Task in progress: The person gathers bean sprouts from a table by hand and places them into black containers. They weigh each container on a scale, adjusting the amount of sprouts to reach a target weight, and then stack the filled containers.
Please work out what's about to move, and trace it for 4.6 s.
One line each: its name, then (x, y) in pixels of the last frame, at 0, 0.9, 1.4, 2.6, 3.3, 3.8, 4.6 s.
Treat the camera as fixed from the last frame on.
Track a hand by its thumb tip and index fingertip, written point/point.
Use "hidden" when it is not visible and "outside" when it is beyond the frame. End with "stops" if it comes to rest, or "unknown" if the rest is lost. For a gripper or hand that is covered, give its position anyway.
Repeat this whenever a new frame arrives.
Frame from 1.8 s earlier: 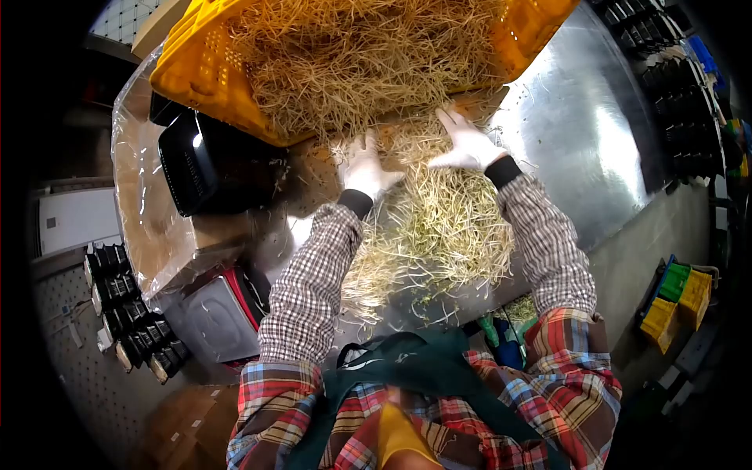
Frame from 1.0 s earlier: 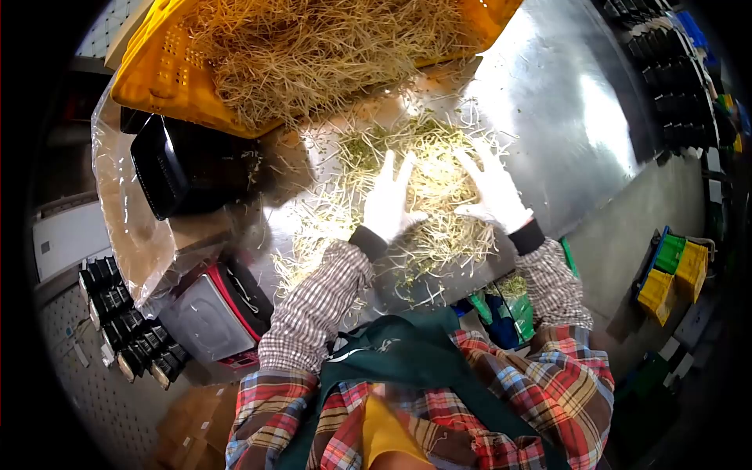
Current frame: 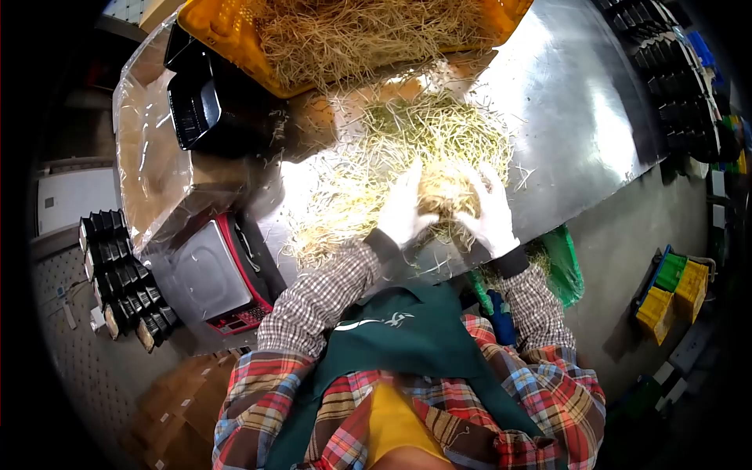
greenish bean sprout pile: (441, 153) (450, 144) (456, 145) (458, 140) (458, 164) (464, 159) (450, 158)
pale bean sprout pile: (335, 206) (329, 203) (316, 185) stops
left hand: (432, 208)/(422, 163) (292, 217)/(277, 171) (433, 154)/(417, 108) (431, 177)/(423, 112) (421, 216)/(422, 155) (452, 181)/(445, 144) (450, 182)/(449, 159)
right hand: (461, 214)/(472, 170) (357, 181)/(369, 126) (461, 126)/(482, 95) (484, 167)/(477, 119) (468, 229)/(490, 170) (457, 181)/(464, 142) (462, 182)/(462, 155)

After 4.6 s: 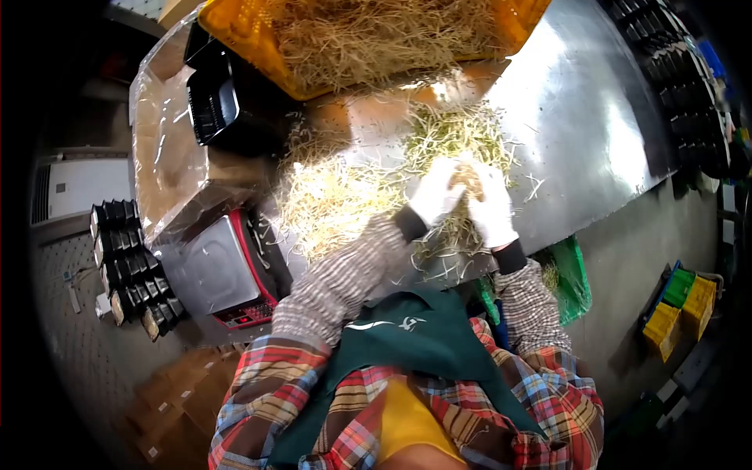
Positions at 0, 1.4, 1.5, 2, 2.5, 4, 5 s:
greenish bean sprout pile: (458, 164) (482, 160) (492, 159) (500, 179) (470, 172) (460, 159) (468, 180)
left hand: (459, 188)/(458, 166) (483, 141)/(483, 126) (487, 139)/(490, 119) (493, 180)/(494, 118) (463, 173)/(459, 148) (439, 154)/(424, 110) (453, 171)/(444, 125)
right hand: (471, 189)/(472, 162) (499, 150)/(495, 125) (510, 149)/(501, 127) (519, 186)/(522, 142) (480, 186)/(487, 150) (464, 136)/(462, 101) (477, 173)/(476, 128)

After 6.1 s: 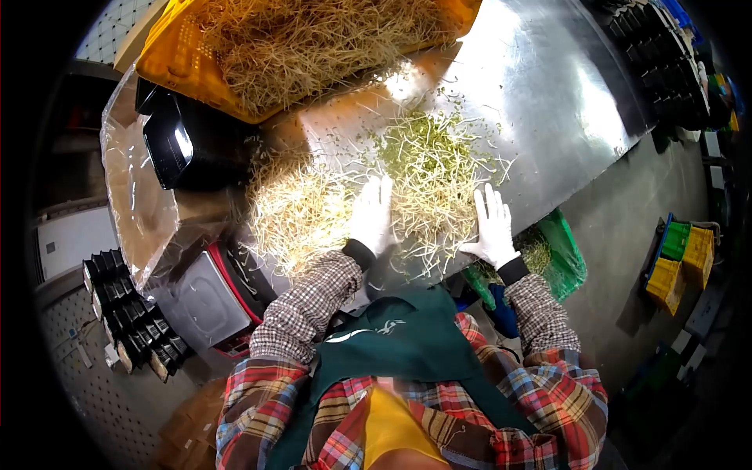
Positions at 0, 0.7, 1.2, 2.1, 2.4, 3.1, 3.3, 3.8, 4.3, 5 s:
greenish bean sprout pile: (431, 182) (424, 172) (424, 172) (431, 165) (424, 153) (425, 157) (427, 154) (427, 159) (425, 158) (428, 167)
left hand: (397, 239)/(386, 176) (375, 207)/(377, 187) (387, 248)/(374, 185) (403, 150)/(401, 137) (396, 129)/(390, 112) (410, 142)/(400, 120) (414, 155)/(408, 128) (411, 138)/(397, 107) (397, 139)/(379, 104) (411, 154)/(406, 133)
right hand: (464, 248)/(480, 190) (378, 211)/(378, 177) (435, 229)/(472, 176) (447, 148)/(441, 113) (425, 135)/(412, 100) (432, 146)/(418, 108) (434, 162)/(418, 126) (430, 137)/(427, 102) (426, 129)/(421, 104) (425, 156)/(414, 125)

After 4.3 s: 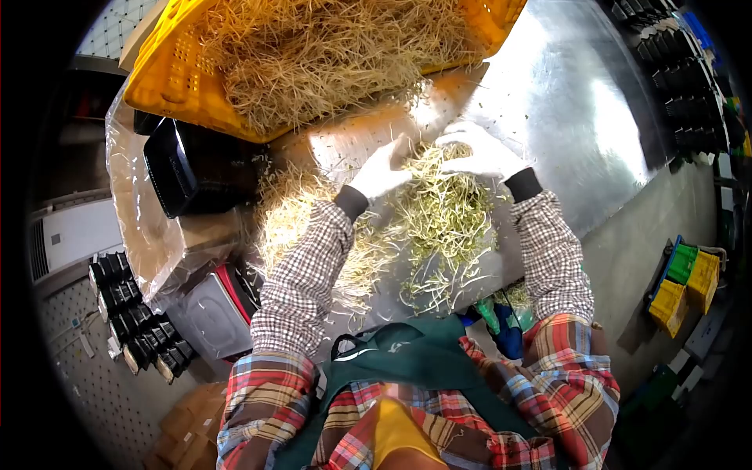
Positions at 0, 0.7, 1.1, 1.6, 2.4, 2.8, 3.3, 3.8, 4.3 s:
greenish bean sprout pile: (444, 206) (446, 216) (442, 215) (460, 221) (450, 230) (463, 273) (445, 224) (448, 228) (447, 219)
left hand: (414, 175)/(396, 132) (429, 195)/(424, 171) (428, 223)/(422, 184) (378, 210)/(372, 194) (440, 225)/(442, 188) (460, 244)/(473, 214) (422, 260)/(417, 210) (446, 223)/(439, 210) (437, 253)/(437, 232)
right hand: (446, 168)/(442, 137) (443, 197)/(433, 161) (456, 222)/(443, 170) (384, 209)/(381, 183) (465, 230)/(462, 192) (498, 242)/(491, 215) (458, 267)/(480, 222) (451, 230)/(450, 201) (451, 261)/(451, 229)

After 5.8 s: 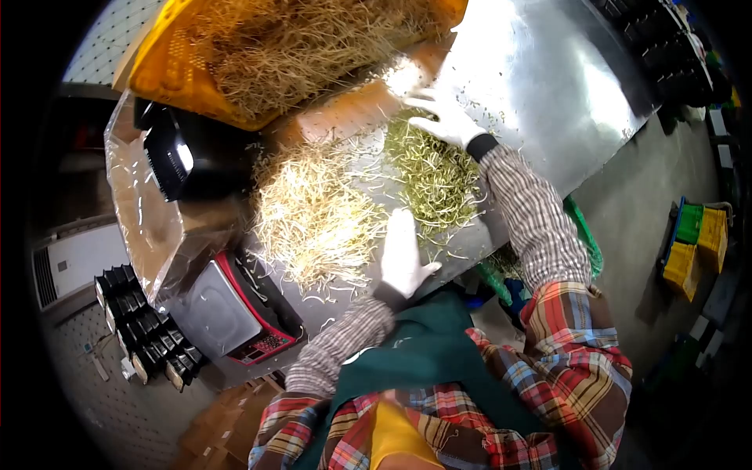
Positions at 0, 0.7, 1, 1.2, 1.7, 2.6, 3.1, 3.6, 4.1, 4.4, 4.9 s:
greenish bean sprout pile: (435, 176) (546, 263) (535, 263) stops
pale bean sprout pile: (315, 217) (315, 217) (315, 217) (315, 217) (315, 217) (310, 223) (321, 196) (324, 200) (333, 197) (333, 196) (325, 203)
left hand: (438, 263)/(409, 213) (526, 290)/(546, 252) (463, 224)/(466, 216) (376, 206)/(383, 202) (355, 256)/(368, 248) (266, 211)/(255, 222) (279, 196)/(279, 191) (297, 152)/(309, 152) (308, 166)/(312, 158) (314, 164)/(319, 162) (300, 168)/(298, 165)
right hand: (412, 122)/(407, 103) (556, 234)/(553, 223) (466, 170)/(462, 164) (382, 154)/(383, 150) (520, 183)/(524, 175) (304, 185)/(333, 137) (365, 125)/(369, 103) (314, 152)/(327, 138) (333, 164)/(341, 135) (334, 160)/(341, 135) (297, 159)/(310, 129)

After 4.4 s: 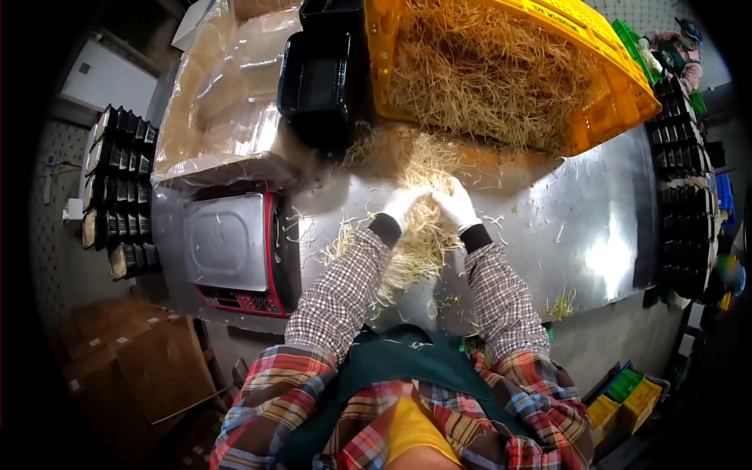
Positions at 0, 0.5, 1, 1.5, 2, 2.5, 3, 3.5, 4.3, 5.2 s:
pale bean sprout pile: (419, 223) (411, 223) (402, 219) (423, 218) (427, 225) (410, 251) stops
handful of pale bean sprouts: hidden hidden hidden hidden (454, 192) (500, 203) (475, 211) (478, 217) (508, 239) (486, 247)
black plastic container: (315, 73) (315, 73) (315, 73) (315, 73) (315, 73) (315, 73) (315, 73) (314, 71) (305, 62) (463, 247)
left hand: (427, 189)/(426, 189) (403, 180)/(398, 174) (384, 161)/(377, 163) (408, 221)/(403, 179) (447, 164)/(451, 148) (418, 178)/(410, 164) (455, 220)/(445, 217) (304, 44)/(283, 31) (271, 36)/(266, 20) (447, 255)/(430, 216)
right hand: (432, 194)/(445, 176) (415, 174)/(431, 156) (401, 146)/(421, 135) (425, 225)/(443, 166) (450, 210)/(463, 162) (499, 214)/(507, 189) (446, 211)/(498, 186) (460, 218)/(506, 190) (516, 232)/(511, 223) (462, 250)/(455, 225)

